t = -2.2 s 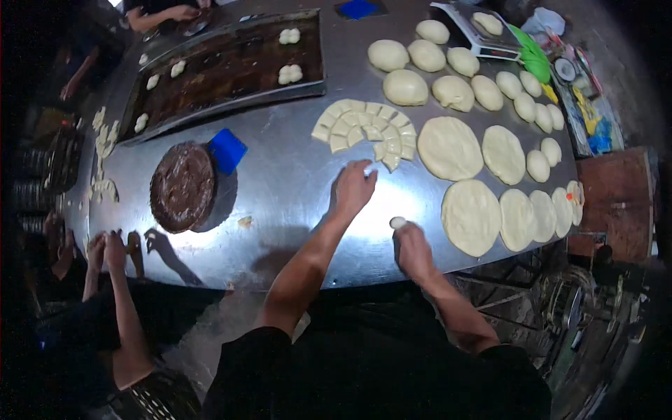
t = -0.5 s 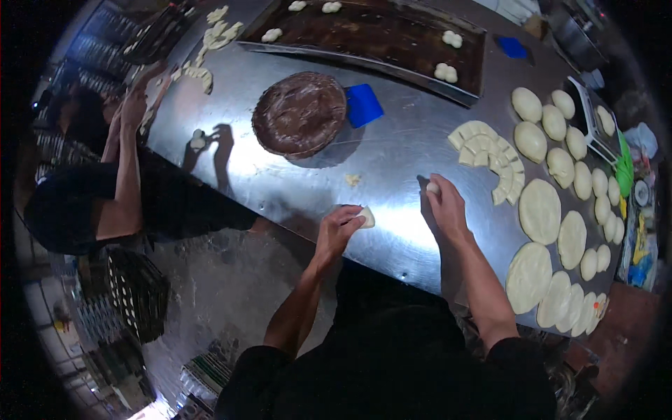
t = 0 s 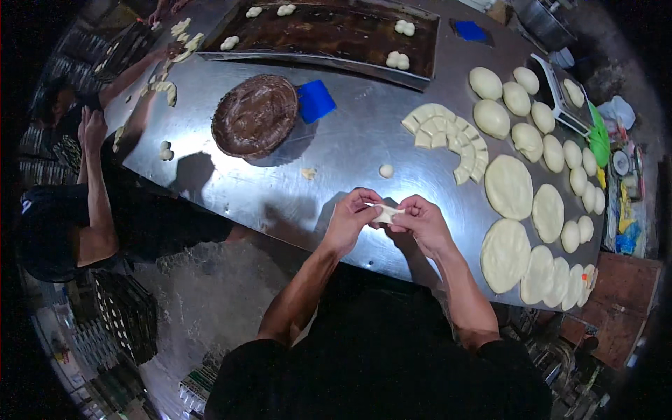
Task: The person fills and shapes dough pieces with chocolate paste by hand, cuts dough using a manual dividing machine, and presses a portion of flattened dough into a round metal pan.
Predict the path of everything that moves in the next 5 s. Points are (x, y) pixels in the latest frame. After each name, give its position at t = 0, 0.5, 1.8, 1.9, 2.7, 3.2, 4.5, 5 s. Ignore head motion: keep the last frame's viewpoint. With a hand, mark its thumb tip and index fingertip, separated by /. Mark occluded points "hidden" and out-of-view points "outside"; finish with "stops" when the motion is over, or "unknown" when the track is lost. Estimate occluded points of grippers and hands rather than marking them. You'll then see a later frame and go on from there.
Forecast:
small dough piece: (386, 214) (362, 169) (343, 193) (347, 194) (326, 205) (404, 216) (432, 251) (399, 180)
small dough piece: hidden hidden hidden hidden hidden hidden (320, 208) (361, 218)
left hand: (379, 207)/(380, 202) (358, 223)/(343, 195) (321, 202)/(324, 199) (326, 203)/(330, 199) (319, 210)/(325, 193) (398, 212)/(401, 197) (321, 209)/(322, 198) (361, 220)/(362, 211)
right hand: (393, 217)/(394, 207) (355, 171)/(357, 152) (356, 194)/(341, 178) (360, 199)/(348, 180) (330, 209)/(326, 199) (413, 224)/(417, 223) (429, 247)/(432, 235) (389, 203)/(392, 182)

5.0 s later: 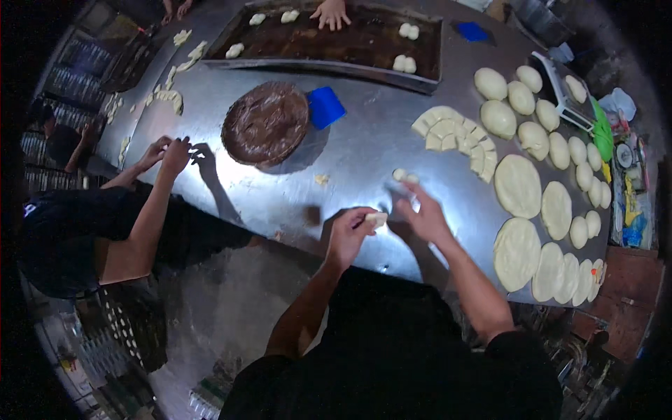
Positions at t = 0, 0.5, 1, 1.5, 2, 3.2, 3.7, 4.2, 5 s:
small dough piece: (376, 219) (410, 213) (279, 132) (293, 145) (313, 185) hidden hidden (452, 228) (401, 161)
small dough piece: hidden hidden hidden hidden hidden hidden (405, 210) (333, 226) (420, 219)
left hand: (376, 221)/(376, 212) (397, 220)/(404, 208) (298, 238)/(295, 226) (272, 231)/(272, 223) (304, 194)/(307, 189) (477, 164)/(465, 162) (410, 200)/(407, 194) (334, 224)/(334, 216) (412, 217)/(414, 207)
right hand: (403, 203)/(405, 182) (415, 214)/(412, 195) (295, 133)/(280, 123) (308, 143)/(293, 143) (321, 182)/(302, 172) (452, 244)/(452, 240) (449, 251)/(449, 248) (448, 228)/(457, 213) (426, 223)/(425, 214)

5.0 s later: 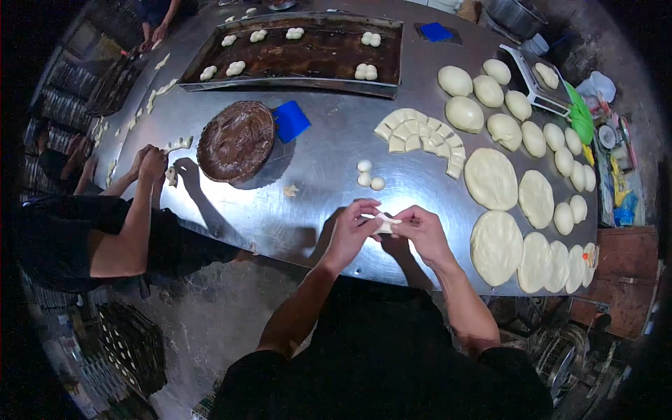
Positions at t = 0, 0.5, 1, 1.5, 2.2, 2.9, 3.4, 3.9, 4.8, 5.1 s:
small dough piece: (385, 223) (318, 186) (253, 156) (288, 200) (347, 237) (344, 241) (410, 230) (402, 206) (386, 166) (382, 172)
left hand: (377, 221)/(379, 211) (332, 230)/(317, 206) (253, 246)/(252, 238) (292, 207)/(296, 203) (346, 235)/(348, 227) (346, 235)/(349, 201) (359, 237)/(357, 217) (320, 257)/(319, 246) (373, 179)/(379, 150) (374, 191)/(379, 151)
right hand: (392, 226)/(391, 218) (330, 184)/(329, 167) (275, 150)/(268, 151) (310, 198)/(293, 190) (358, 232)/(356, 224) (354, 241)/(353, 225) (412, 242)/(414, 236) (416, 219)/(417, 217) (387, 174)/(395, 155) (378, 195)/(386, 160)

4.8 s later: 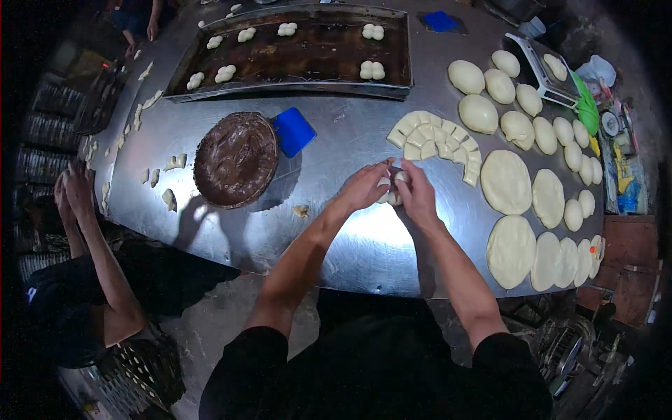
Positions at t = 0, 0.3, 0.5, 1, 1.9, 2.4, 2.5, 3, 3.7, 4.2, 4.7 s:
small dough piece: (383, 195) (385, 196) (393, 217) (390, 225) (337, 100) (305, 69) (300, 67) hidden hidden hidden hidden
small dough piece: (395, 197) (396, 197) (405, 220) hidden hidden hidden (312, 68) hidden hidden hidden hidden
small dough piece: (384, 183) (387, 187) (395, 208) hidden hidden hidden (301, 60) hidden hidden hidden hidden
small dough piece: (401, 178) (398, 186) (406, 211) (394, 214) (333, 86) (316, 65) (313, 61) hidden hidden hidden hidden
left hand: (385, 189)/(390, 157) (387, 202)/(391, 160) (397, 220)/(394, 176) (292, 276)/(283, 259) (283, 318)/(280, 313) (257, 288)/(258, 285) (247, 263)/(249, 260) (362, 272)/(359, 269) (533, 341)/(529, 341) (607, 358)/(612, 351) outside
right hand: (400, 184)/(407, 163) (392, 206)/(398, 168) (398, 224)/(410, 186) (380, 222)/(379, 192) (333, 100)/(333, 91) (311, 78)/(321, 61) (306, 108)/(310, 92) (453, 349)/(459, 340) (592, 379)/(600, 376) unknown

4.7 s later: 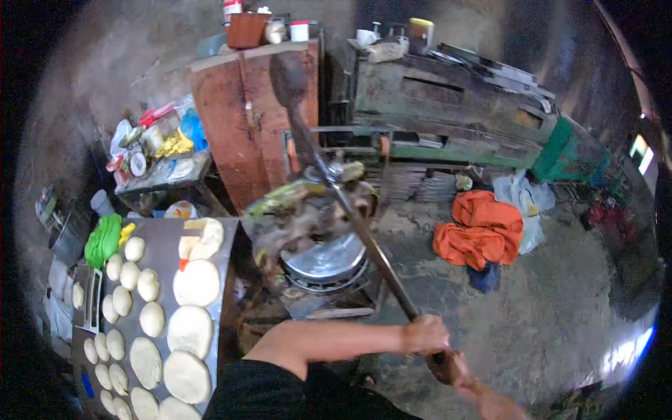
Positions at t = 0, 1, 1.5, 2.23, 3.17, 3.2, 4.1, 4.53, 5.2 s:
long metal dough divider lever: (370, 244) (336, 248) (333, 252) (333, 128) (233, 62) (233, 62) hidden hidden hidden
round metal pan with handle: (326, 281) (326, 281) (326, 281) (326, 281) (347, 302) (349, 307) hidden hidden hidden
left hand: (445, 337)/(443, 335) (408, 296)/(411, 278) (412, 337)/(412, 332) (475, 144)/(473, 117) (284, 308)/(297, 311) (289, 304)/(302, 308) outside unknown
right hand: (443, 355)/(448, 340) (424, 368)/(437, 359) (423, 367)/(436, 352) (566, 236)/(501, 257) (404, 315)/(397, 321) (408, 321)/(400, 326) unknown

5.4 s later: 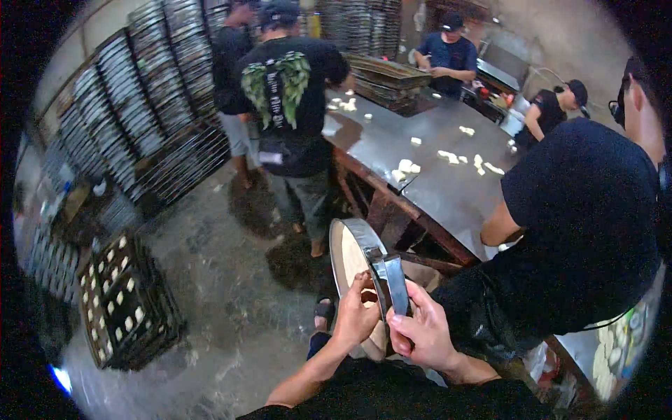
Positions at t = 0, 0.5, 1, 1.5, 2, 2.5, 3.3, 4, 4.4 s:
round metal pan with handle: (362, 283) (389, 129) (440, 91) (456, 87) (455, 105) (452, 99) (463, 98) (458, 93) (462, 92)
round of dough cut into segments: (353, 262) (392, 123) (438, 92) (461, 103) (453, 102) (446, 102) (459, 105) (448, 100) (455, 104)
left hand: (384, 297)/(375, 271) (409, 154)/(406, 139) (450, 102)/(450, 101) (455, 87)/(455, 88) (442, 102)/(450, 103) (465, 115)/(465, 113) (459, 104)/(463, 100) (467, 106)/(471, 101) (476, 119)/(482, 112)
right hand: (393, 317)/(388, 282) (406, 142)/(415, 133) (457, 101)/(460, 97) (463, 92)/(464, 88) (457, 107)/(456, 103) (457, 98)/(456, 94) (463, 95)/(464, 93) stops

